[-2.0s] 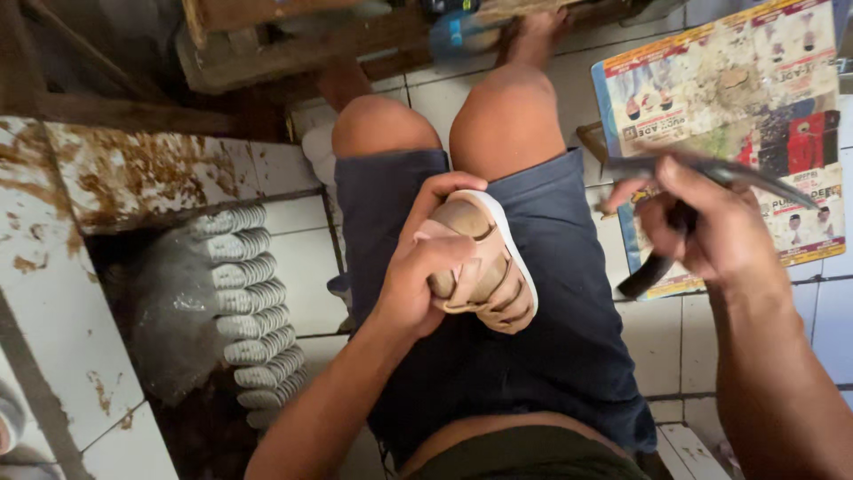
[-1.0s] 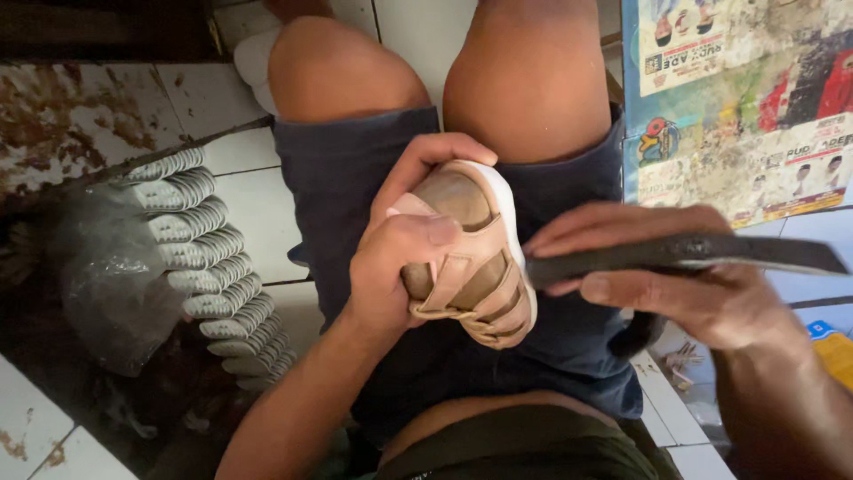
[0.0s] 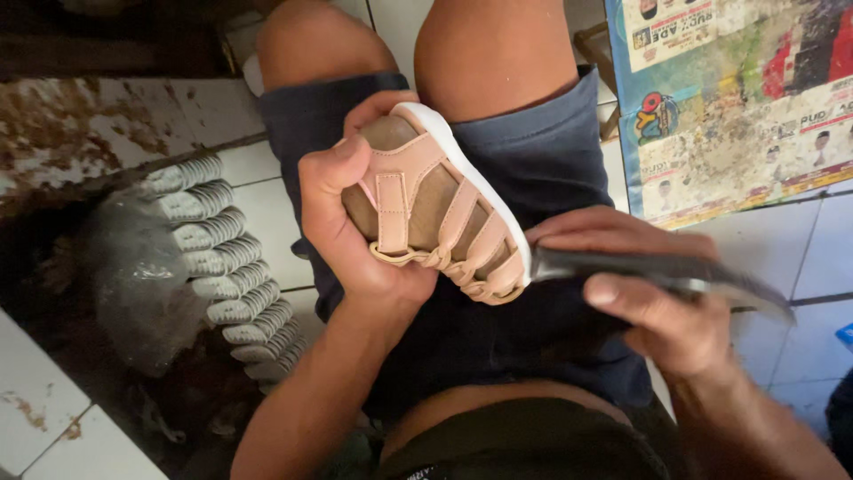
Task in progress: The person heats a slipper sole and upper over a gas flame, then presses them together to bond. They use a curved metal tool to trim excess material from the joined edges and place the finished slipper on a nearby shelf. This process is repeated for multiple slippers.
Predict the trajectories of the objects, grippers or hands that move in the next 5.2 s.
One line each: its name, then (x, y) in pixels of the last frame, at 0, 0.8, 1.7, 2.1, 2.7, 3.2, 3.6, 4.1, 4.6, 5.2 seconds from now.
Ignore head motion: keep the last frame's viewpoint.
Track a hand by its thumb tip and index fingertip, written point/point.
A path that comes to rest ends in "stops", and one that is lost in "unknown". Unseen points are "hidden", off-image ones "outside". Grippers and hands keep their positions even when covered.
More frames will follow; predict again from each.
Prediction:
pink strappy sandal with white sole: (433, 204) (467, 282) (469, 241) (468, 235) (451, 243) (453, 223) (452, 213) (452, 213) (441, 202) (443, 207)
curved dark metal tool: (660, 275) (673, 194) (634, 117) (630, 147) (644, 150) (650, 215) (660, 258) (670, 274) (643, 285) (648, 223)
left hand: (340, 151)/(404, 111) (486, 337)/(485, 243) (482, 290)/(482, 216) (487, 280)/(475, 208) (442, 224)/(467, 189) (439, 193)/(465, 171) (440, 183)/(465, 160) (423, 165)/(470, 169) (436, 180)/(458, 158) (440, 184)/(461, 163)
right hand: (596, 294)/(561, 244) (626, 215)/(559, 209) (576, 198)/(528, 190) (560, 211)/(519, 191) (560, 216)/(524, 188) (546, 231)/(525, 190) (562, 266)/(542, 221) (577, 285)/(558, 246) (553, 272)/(536, 231) (541, 238)/(521, 205)

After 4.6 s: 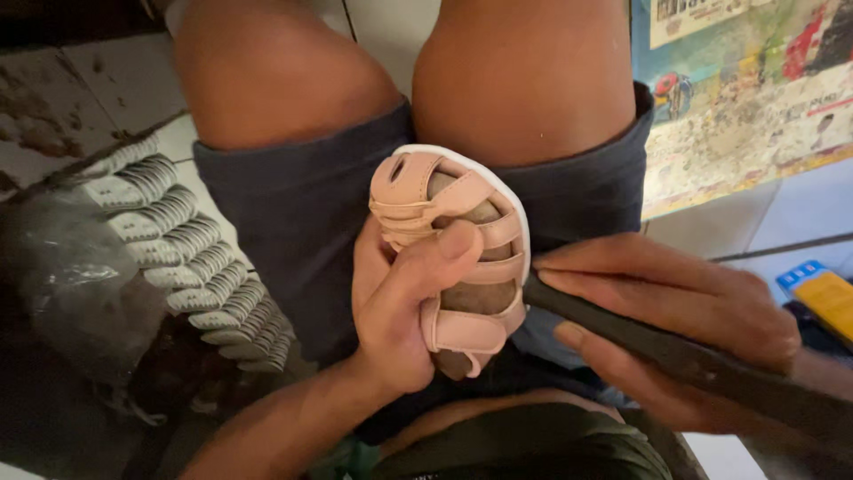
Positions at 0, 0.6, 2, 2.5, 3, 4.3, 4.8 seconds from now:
pink strappy sandal with white sole: (453, 256) (454, 258) (462, 250) (483, 272) (504, 291) hidden hidden
curved dark metal tool: (686, 357) (703, 297) (714, 250) (735, 246) (749, 196) outside outside
left hand: (449, 235)/(469, 192) (452, 237)/(471, 198) (492, 298)/(473, 228) (517, 323)/(488, 250) (538, 326)/(504, 255) unknown
right hand: (577, 325)/(559, 277) (570, 297)/(546, 254) (611, 290)/(569, 243) (622, 290)/(579, 246) (621, 286)/(560, 252) outside outside

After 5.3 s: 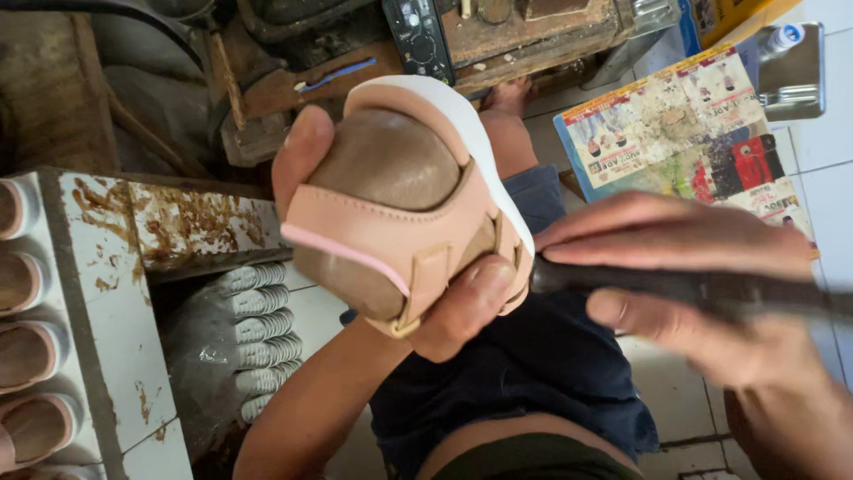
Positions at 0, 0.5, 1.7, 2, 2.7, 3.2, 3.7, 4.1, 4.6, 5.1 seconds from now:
pink strappy sandal with white sole: (407, 207) (487, 226) (446, 238) (438, 231) (442, 232) (446, 236) (491, 263) (512, 232) (518, 280) (503, 295)
curved dark metal tool: (706, 289) (658, 249) (539, 218) (528, 203) (531, 199) (549, 197) (658, 214) (609, 186) stops
left hand: (493, 270)/(497, 217) (512, 273)/(460, 170) (447, 235)/(457, 206) (439, 230)/(449, 200) (439, 234)/(451, 201) (458, 252)/(458, 205) (528, 315)/(494, 221) (555, 284)/(511, 180) (541, 331)/(533, 238) (523, 343)/(510, 235)
right hand: (602, 302)/(576, 245) (590, 292)/(566, 264) (516, 272)/(498, 254) (509, 252)/(496, 237) (517, 245)/(507, 228) (522, 245)/(511, 232) (643, 221)/(658, 195) (544, 301)/(571, 216) (529, 342)/(535, 202) (514, 362)/(505, 245)

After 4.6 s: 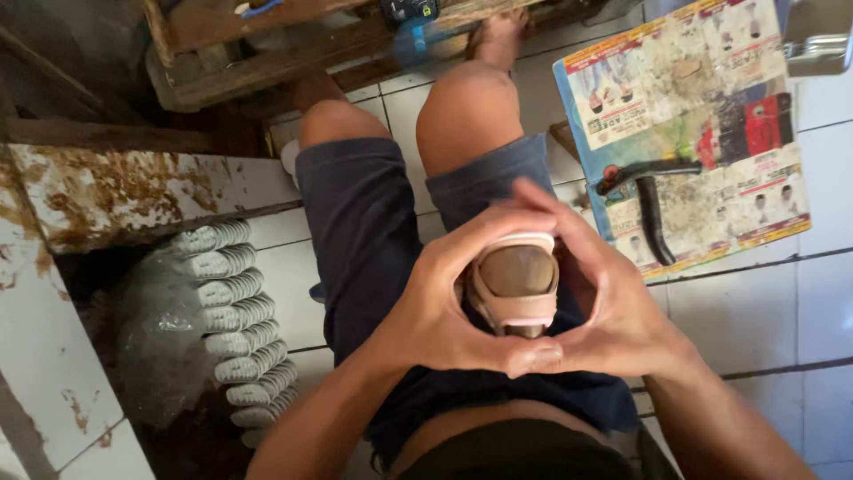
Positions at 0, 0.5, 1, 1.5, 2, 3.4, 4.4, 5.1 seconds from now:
pink strappy sandal with white sole: (514, 285) (496, 304) (430, 148) (431, 127) (446, 123) (512, 243) (637, 151) (743, 171)
left hand: (539, 348)/(535, 233) (522, 375)/(510, 235) (436, 154)/(450, 114) (446, 152)/(426, 76) (456, 155)/(435, 89) (540, 299)/(461, 227) (472, 256)/(415, 149) (428, 225)/(427, 187)
right hand: (525, 362)/(539, 186) (505, 375)/(498, 235) (482, 239)/(472, 171) (442, 130)/(431, 44) (438, 141)/(439, 61) (498, 274)/(566, 250) (650, 203)/(683, 176) (758, 196)/(809, 183)

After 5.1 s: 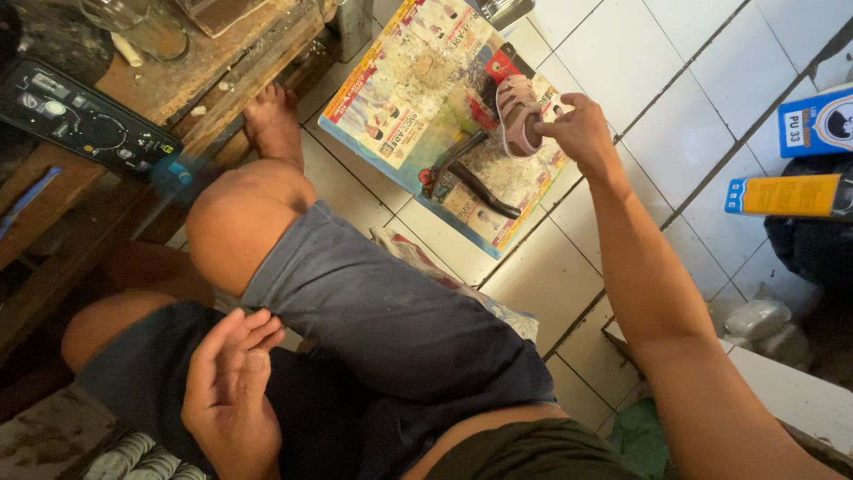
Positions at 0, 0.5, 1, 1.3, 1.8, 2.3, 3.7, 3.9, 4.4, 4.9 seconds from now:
pink strappy sandal with white sole: (518, 115) (484, 99) (328, 71) (290, 194) (320, 217) (312, 243) outside outside outside outside
left hand: (260, 349)/(239, 314) (267, 341)/(248, 311) (259, 275)/(250, 241) (219, 214)/(251, 175) (322, 249)/(276, 198) (296, 291)/(251, 231) outside outside outside outside
right hand: (538, 128)/(565, 97) (511, 111)/(483, 118) (371, 120)/(308, 117) (344, 207)/(318, 237) (296, 210)/(268, 161) (297, 265)/(231, 201) unknown

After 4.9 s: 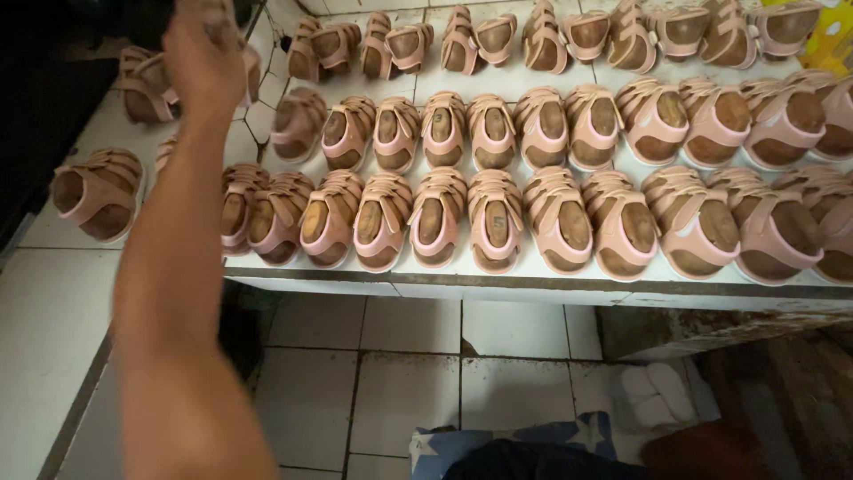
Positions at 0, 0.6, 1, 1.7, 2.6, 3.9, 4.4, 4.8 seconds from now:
pink sandal upper on a last, without sole: (229, 56) (616, 406) (655, 439) outside outside outside outside outside
left hand: (230, 23)/outside (319, 88)/(294, 61) (317, 124)/(301, 128) (721, 437)/(771, 430) (653, 408)/(669, 408) outside outside outside
right hand: (720, 438)/(743, 413) (666, 411)/(603, 361) (701, 418)/(638, 368) outside outside outside outside outside

